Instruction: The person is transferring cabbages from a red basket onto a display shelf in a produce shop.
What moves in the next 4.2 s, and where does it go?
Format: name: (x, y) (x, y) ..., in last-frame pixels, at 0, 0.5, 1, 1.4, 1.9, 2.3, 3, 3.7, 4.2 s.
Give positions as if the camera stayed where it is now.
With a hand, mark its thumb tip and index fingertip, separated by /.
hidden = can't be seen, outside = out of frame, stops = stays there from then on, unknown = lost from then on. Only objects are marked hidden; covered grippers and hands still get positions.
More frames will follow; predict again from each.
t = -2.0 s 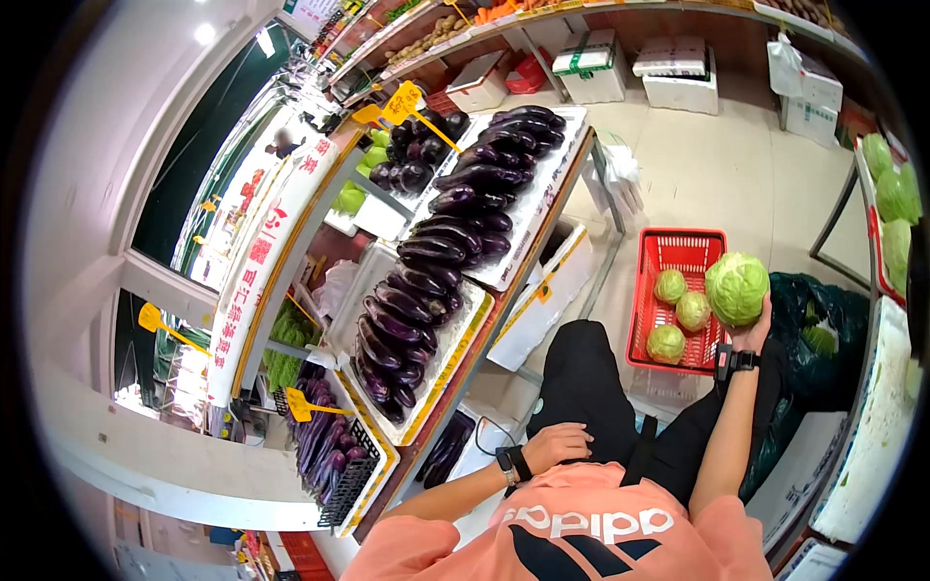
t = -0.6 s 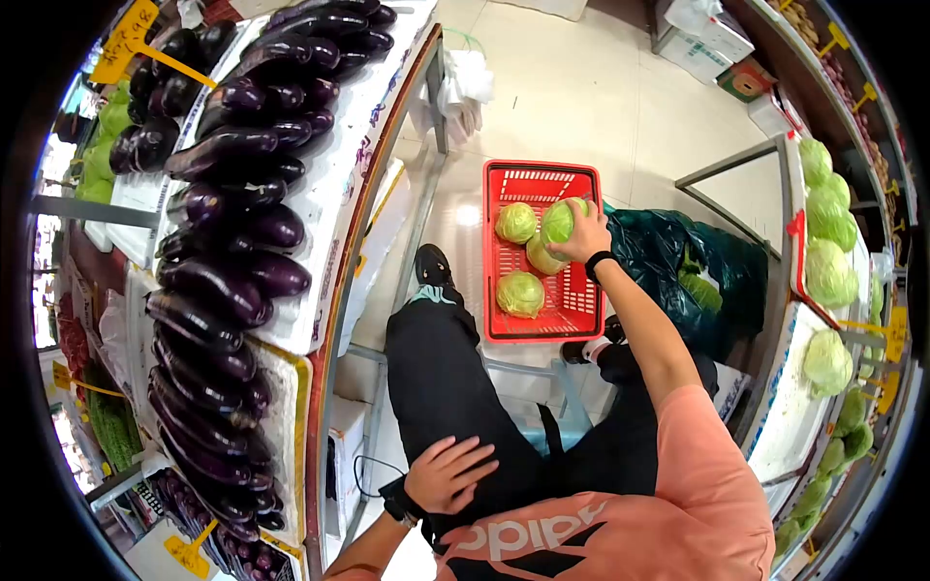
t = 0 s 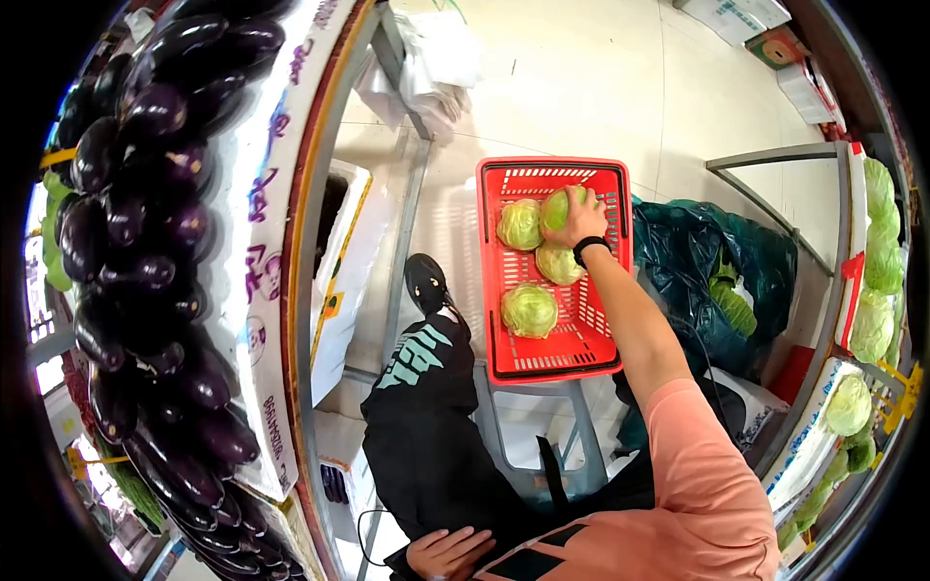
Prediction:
pale whitish cabbage: (847, 405) (847, 405) (847, 405) (847, 405) (849, 411) (850, 412) hidden (589, 288) (533, 277)
left hand: (471, 560)/(489, 542) (483, 559)/(494, 541) (487, 580)/(496, 570) outside outside outside outside/(513, 574) (464, 576)/(486, 568) (459, 568)/(479, 551)
right hand: (552, 234)/(568, 188) (548, 219)/(582, 178) (708, 240)/(720, 208) (894, 382)/(902, 369) (845, 408)/(868, 416) (848, 414)/(867, 422) unknown

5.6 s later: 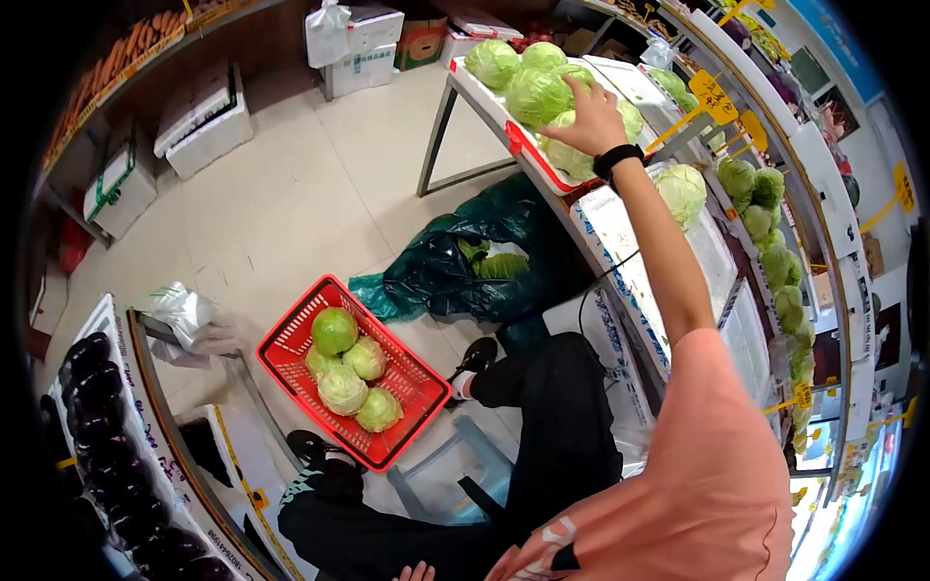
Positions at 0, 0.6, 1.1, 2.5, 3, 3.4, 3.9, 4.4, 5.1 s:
pale yellow-green cabbage: (571, 148) (580, 138) (554, 196) (368, 393) (369, 404) (393, 392) (386, 394) (398, 393) (398, 393)
light green cabbage: (626, 122) (626, 122) (626, 122) (626, 122) (626, 122) (626, 122) (626, 122) (626, 122) (597, 128)
left hand: outside/(428, 569) outside (312, 473)/(320, 454) (334, 415)/(331, 408) (322, 427)/(329, 420) (324, 426)/(334, 418) (326, 426)/(339, 417) (327, 426)/(341, 420) (355, 430)/(364, 437)
right hand: (546, 130)/(567, 76) (576, 158)/(601, 108) (634, 198)/(570, 182) (374, 428)/(341, 382) (386, 420)/(362, 389) (391, 413)/(376, 379) (396, 409)/(380, 371) (601, 99)/(624, 80) (596, 130)/(611, 103)

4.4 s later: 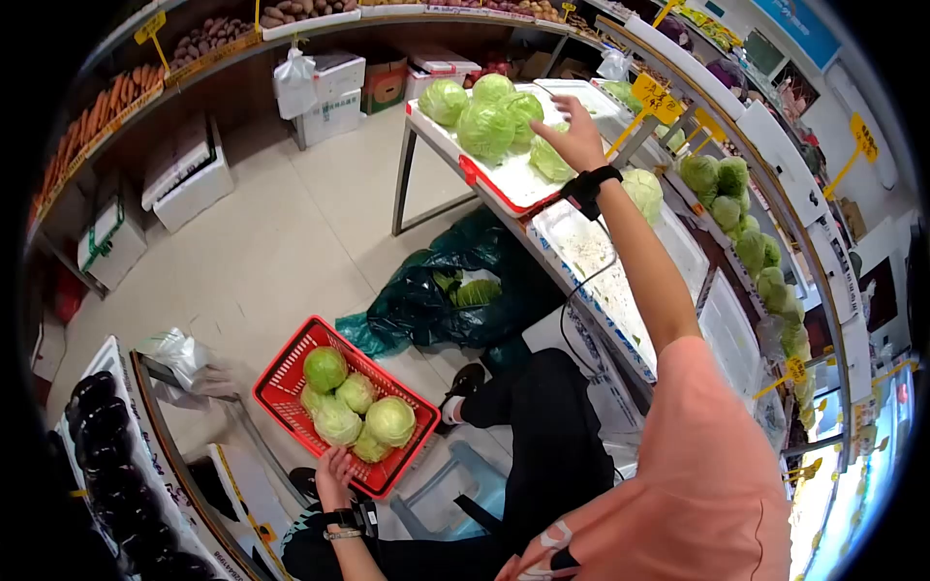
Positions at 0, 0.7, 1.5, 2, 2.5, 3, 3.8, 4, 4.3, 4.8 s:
light green cabbage: (552, 154) (550, 149) (416, 170) (425, 400) (409, 399) (398, 430) (388, 439) (392, 440) (391, 437) (350, 394)
left hand: (323, 453)/(336, 447) (351, 458)/(360, 463) (344, 443)/(353, 440) (333, 470)/(341, 464) (361, 451)/(355, 439) (381, 443)/(387, 443) (379, 447)/(374, 444) (384, 446)/(376, 442) (384, 443)/(386, 437) (397, 438)/(399, 443)
right hand: (533, 123)/(554, 101) (549, 151)/(560, 123) (479, 153)/(422, 159) (451, 387)/(418, 390) (434, 388)/(413, 386) (406, 444)/(403, 399) (404, 464)/(390, 411) (404, 465)/(390, 412) (400, 459)/(385, 412) (356, 414)/(335, 377)

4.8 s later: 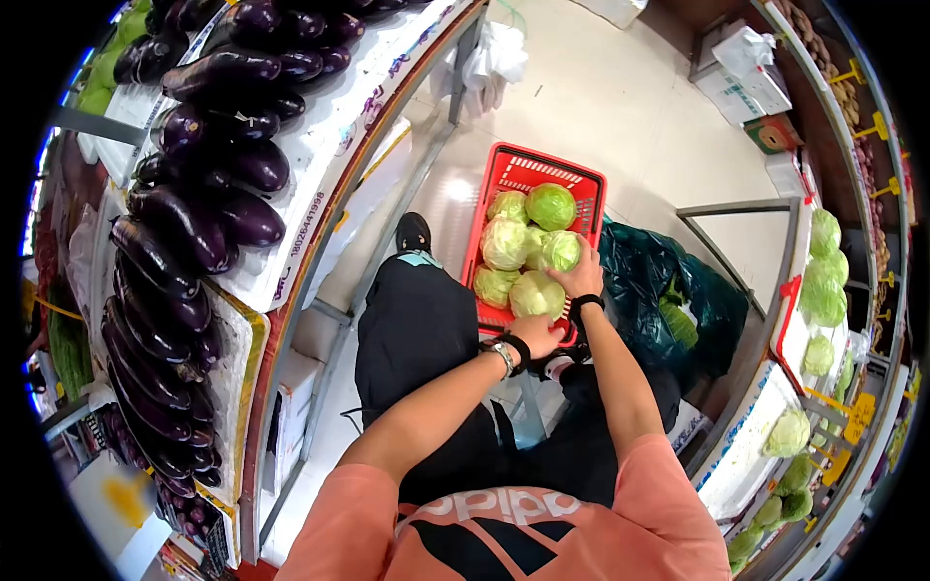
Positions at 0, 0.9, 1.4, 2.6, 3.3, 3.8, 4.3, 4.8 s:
large green cabbage: (820, 293) (820, 293) (820, 293) (825, 285) (673, 174) (522, 185) (515, 189) (517, 192)
left hand: (561, 331)/(549, 331) (562, 336)/(553, 327) (570, 334)/(559, 327) (554, 326)/(544, 319) (573, 330)/(558, 324) (575, 335)/(561, 325) (579, 338)/(571, 318) (581, 337)/(577, 319)
right hand: (551, 271)/(580, 235) (533, 262)/(558, 231) (729, 199)/(735, 192) (817, 281)/(846, 284) (664, 191)/(706, 146) (509, 213)/(510, 164) (510, 215)/(499, 171) (545, 185)/(553, 151)

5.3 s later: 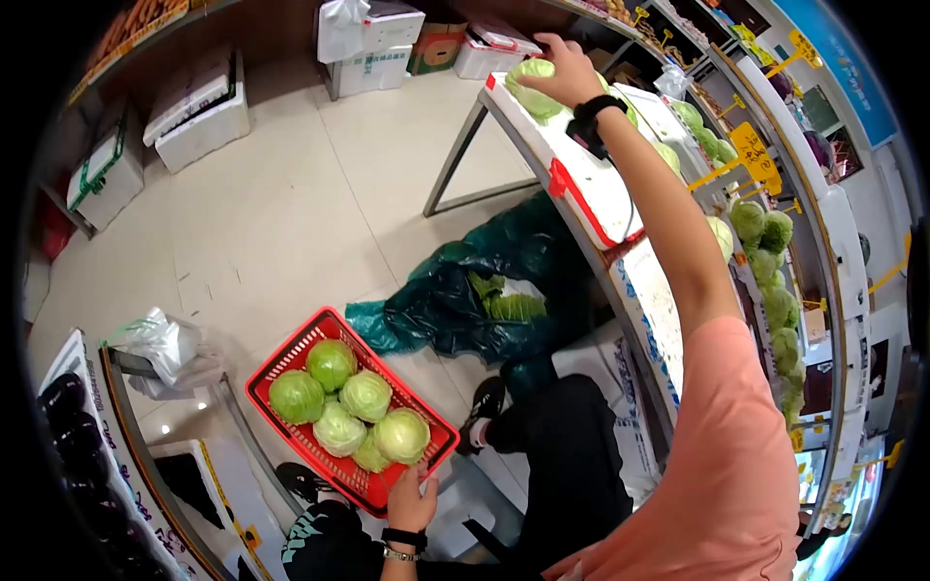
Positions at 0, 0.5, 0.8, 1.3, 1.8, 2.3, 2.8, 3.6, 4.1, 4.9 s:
round green cabbage: (535, 86) (532, 81) (542, 63) (350, 400) (374, 471) stops
veined green cabbage: (610, 121) (610, 121) (610, 121) (610, 121) (610, 121) (610, 121) (610, 121) (595, 128) (621, 118) (410, 476)
left hand: (435, 477)/(425, 470) (425, 472)/(415, 470) (426, 471)/(417, 468) (430, 495)/(423, 498) (404, 504)/(402, 507) (402, 500)/(402, 504) (397, 497)/(395, 499) (391, 479)/(387, 483) (392, 477)/(390, 479) (336, 513)/(379, 481)
right hand: (519, 81)/(535, 36) (522, 93)/(549, 59) (578, 51)/(539, 49) (354, 432)/(341, 378) (382, 489)/(358, 487) (377, 493)/(357, 485) (433, 312)/(434, 258) (587, 130)/(615, 89) (616, 137)/(654, 102) (458, 531)/(416, 543)

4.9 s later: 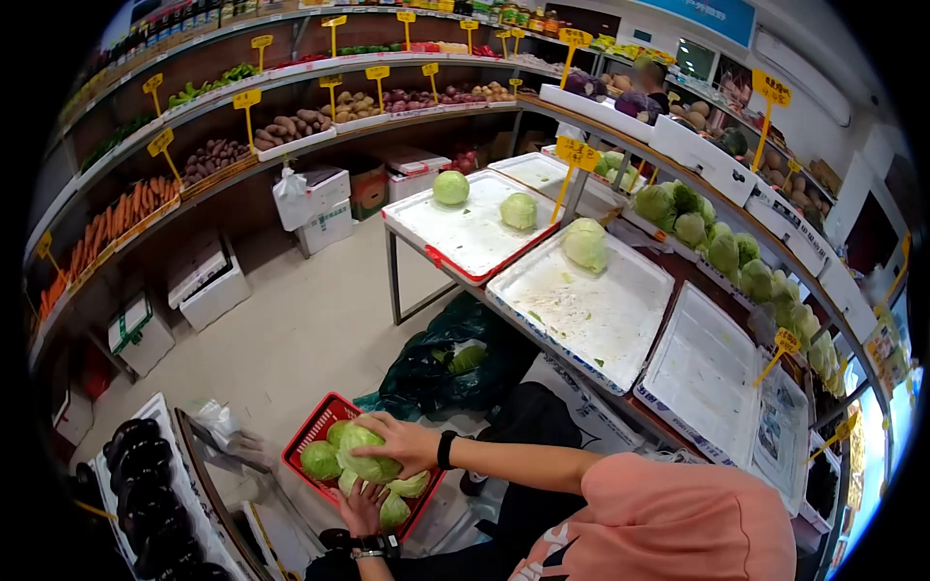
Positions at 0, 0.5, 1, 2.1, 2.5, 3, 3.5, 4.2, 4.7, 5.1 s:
veined green cabbage: (372, 449) (403, 473) (383, 466) (338, 424) stops
large pale loose-leafed cabbage: (584, 243) (584, 243) (584, 243) (584, 243) (584, 243) (581, 241) (588, 244) (535, 244) (373, 424) (368, 466)
left hand: (330, 486)/(365, 473) (394, 482)/(405, 500) (372, 474)/(384, 485) (373, 473)/(374, 477) (380, 484)/(380, 487) (378, 495)/(382, 503) (379, 503)/(385, 509) (378, 495)/(381, 499) (336, 475)/(378, 465) (325, 480)/(357, 467)
right hand: (398, 471)/(351, 452) (406, 506)/(376, 458) (381, 485)/(355, 451) (346, 411)/(326, 379) (458, 199)/(472, 179) (572, 239)/(596, 217) (577, 242)/(604, 223) (574, 239)/(539, 230) (385, 409)/(381, 400) (377, 486)/(353, 438)

